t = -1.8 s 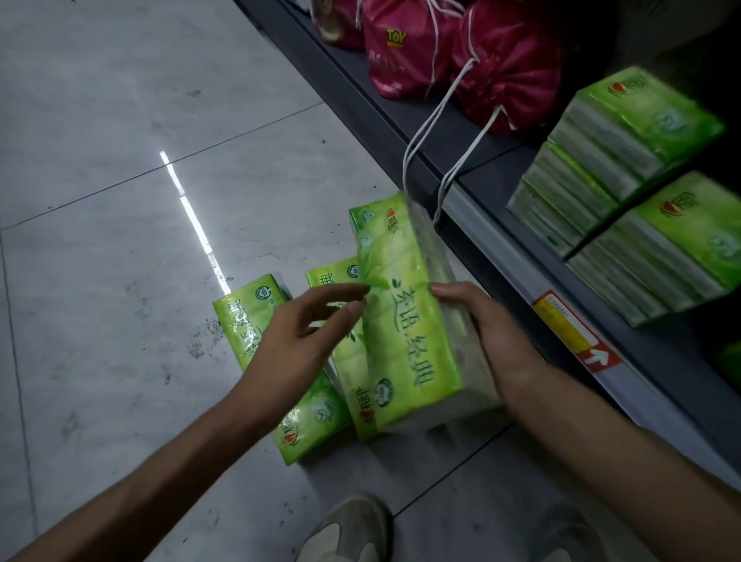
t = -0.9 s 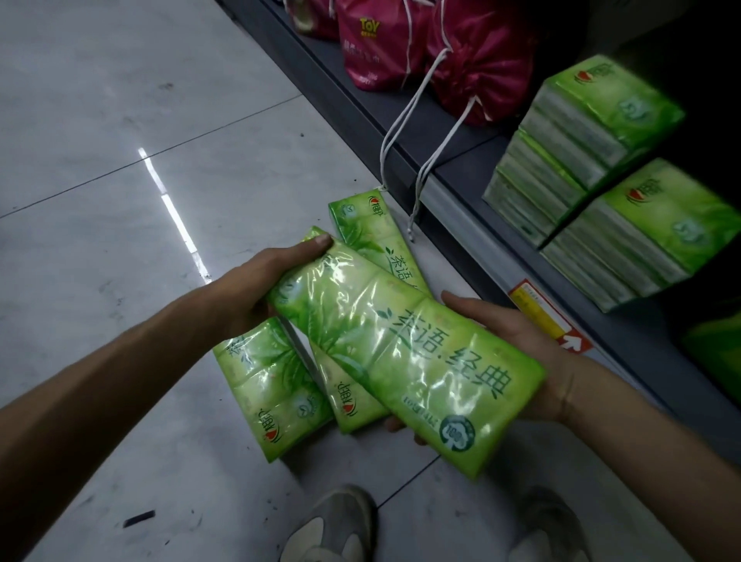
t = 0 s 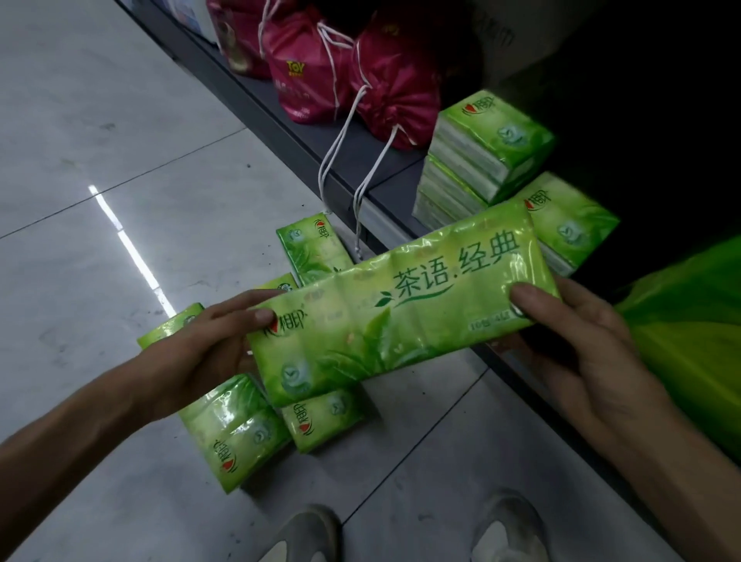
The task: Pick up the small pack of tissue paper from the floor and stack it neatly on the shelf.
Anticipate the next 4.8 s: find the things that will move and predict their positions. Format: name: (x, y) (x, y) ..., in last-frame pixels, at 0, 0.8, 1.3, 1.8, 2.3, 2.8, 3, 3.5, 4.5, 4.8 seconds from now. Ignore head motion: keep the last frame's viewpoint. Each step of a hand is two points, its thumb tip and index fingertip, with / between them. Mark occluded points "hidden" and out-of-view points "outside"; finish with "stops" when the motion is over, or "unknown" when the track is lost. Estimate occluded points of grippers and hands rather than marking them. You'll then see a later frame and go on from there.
green tissue pack: (401, 301) (568, 221) (580, 201) (573, 204) (581, 185) (577, 187) stops
left hand: (274, 319)/(296, 298) (470, 238)/(487, 233) (539, 188)/(540, 199) (498, 241)/(502, 216) (530, 204)/(510, 187) (524, 194)/(512, 191) (515, 200)/(502, 191) (502, 272)/(504, 210) (493, 281)/(498, 219) (405, 289)/(403, 235)
right hand: (521, 300)/(504, 269) (616, 307)/(685, 214) (560, 265)/(653, 199) (563, 283)/(635, 233) (586, 253)/(655, 208) (580, 248)/(644, 209) (573, 254)/(639, 209) (545, 308)/(582, 250) (524, 319)/(558, 259) (456, 292)/(473, 236)

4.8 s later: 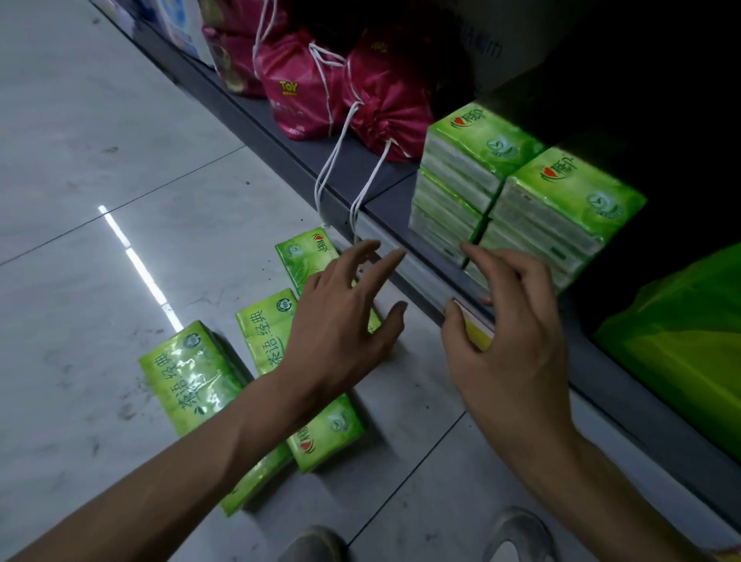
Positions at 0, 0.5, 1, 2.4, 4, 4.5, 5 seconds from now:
green tissue pack: (211, 408) (211, 408) (205, 419) (270, 320) (347, 300) (355, 305) (317, 308)
left hand: (401, 303)/(398, 249) (243, 363)/(201, 319) (250, 371)/(169, 356) (300, 297)/(209, 248) (308, 290)/(312, 278) (288, 260)/(247, 231) (264, 224)/(242, 232)
right hand: (453, 306)/(467, 249) (301, 333)/(310, 278) (268, 387)/(268, 340) (306, 353)/(329, 298) unknown

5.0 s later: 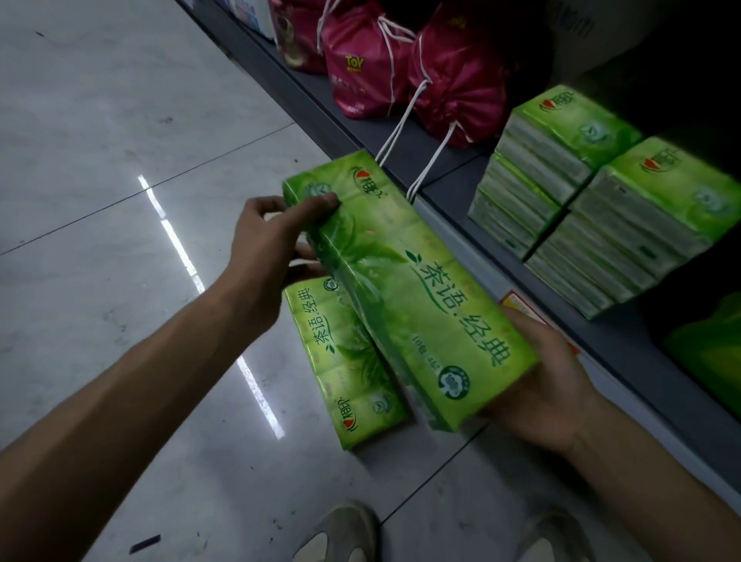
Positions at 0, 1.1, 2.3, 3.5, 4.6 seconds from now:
green tissue pack: (408, 287) (411, 202) (608, 46) (611, 91) (635, 58)
left hand: (337, 200)/(307, 208) (275, 270)/(313, 249) (540, 57)/(511, 80) (482, 148)/(482, 106) (545, 88)/(536, 65)
right hand: (487, 306)/(440, 314) (550, 197)/(539, 183) (660, 135)/(716, 44) (575, 185)/(681, 96) (638, 124)/(715, 58)

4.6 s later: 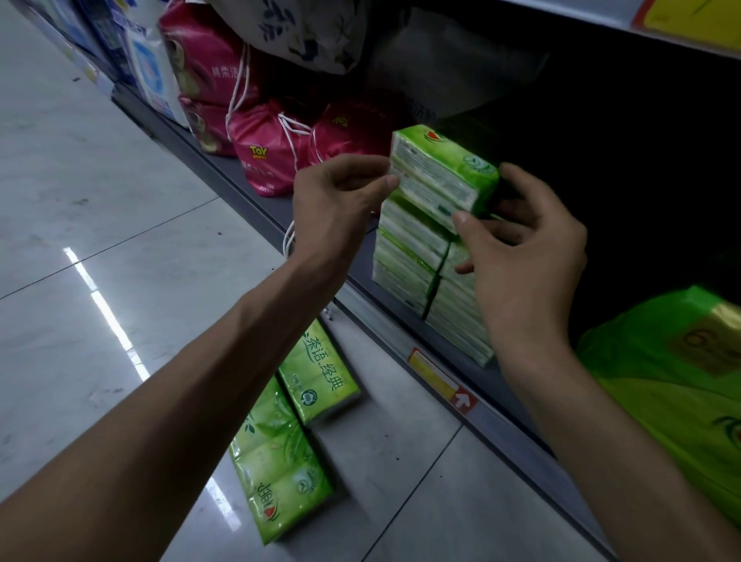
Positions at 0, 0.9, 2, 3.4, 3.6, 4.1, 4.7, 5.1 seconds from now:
green tissue pack: (448, 165) (438, 175) stops
left hand: (395, 183)/(387, 165) (389, 197)/(384, 181) (398, 208)/(380, 184) (377, 249)/(404, 173) (382, 262)/(405, 185) (368, 272)/(392, 197) (236, 402)/(217, 349) (229, 442)/(204, 424)
right hand: (460, 214)/(503, 164) (448, 220)/(488, 171) (449, 224)/(481, 180) (435, 273)/(468, 199) (431, 277)/(461, 203) (419, 293)/(440, 224) (311, 400)/(314, 358) (275, 472)/(301, 440)

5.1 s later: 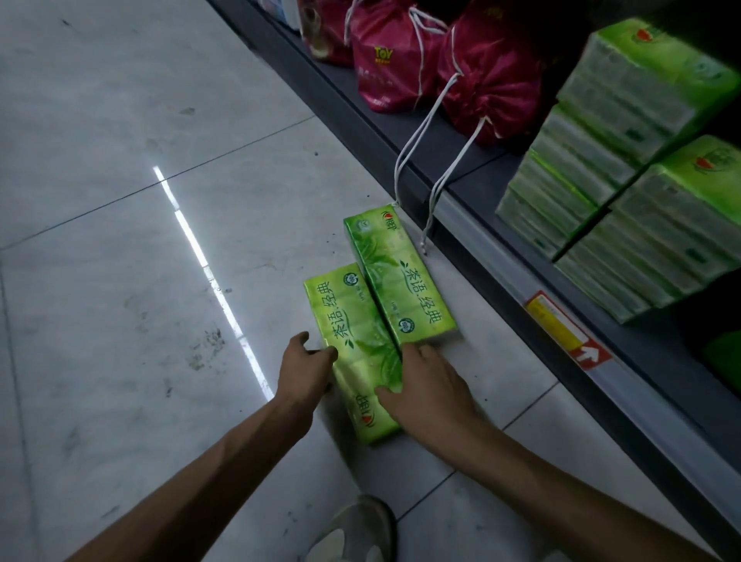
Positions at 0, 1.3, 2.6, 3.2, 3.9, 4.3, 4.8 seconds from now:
green tissue pack: (357, 348) (356, 362) (426, 298) (459, 313) (487, 311) (473, 322) (407, 307)
left hand: (331, 352)/(306, 332) (347, 349)/(336, 361) (402, 337)/(404, 287) (460, 385)/(413, 293) (515, 401)/(520, 359) (474, 390)/(473, 343) (398, 318)/(377, 278)
right hand: (378, 386)/(400, 363) (379, 390)/(375, 380) (410, 306)/(402, 300) (477, 318)/(436, 297) unknown

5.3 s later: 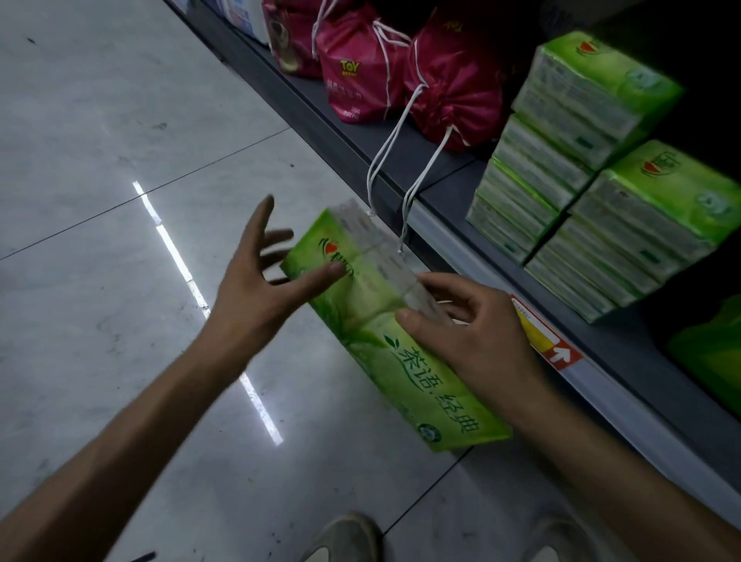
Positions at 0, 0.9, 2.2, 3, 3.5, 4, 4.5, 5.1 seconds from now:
green tissue pack: (394, 330) (373, 306) (714, 186) outside (729, 175) outside (738, 155) outside
left hand: (341, 266)/(275, 193) (296, 317)/(306, 254) (478, 261)/(511, 243) (676, 143)/(688, 152) (565, 226)/(568, 184) (617, 182)/(610, 144) (630, 186)/(608, 164) (631, 165)/(617, 161)
right hand: (402, 317)/(407, 285) (446, 355)/(454, 280) (731, 277)/(739, 209) outside (702, 275)/outside outside (733, 233)/outside outside

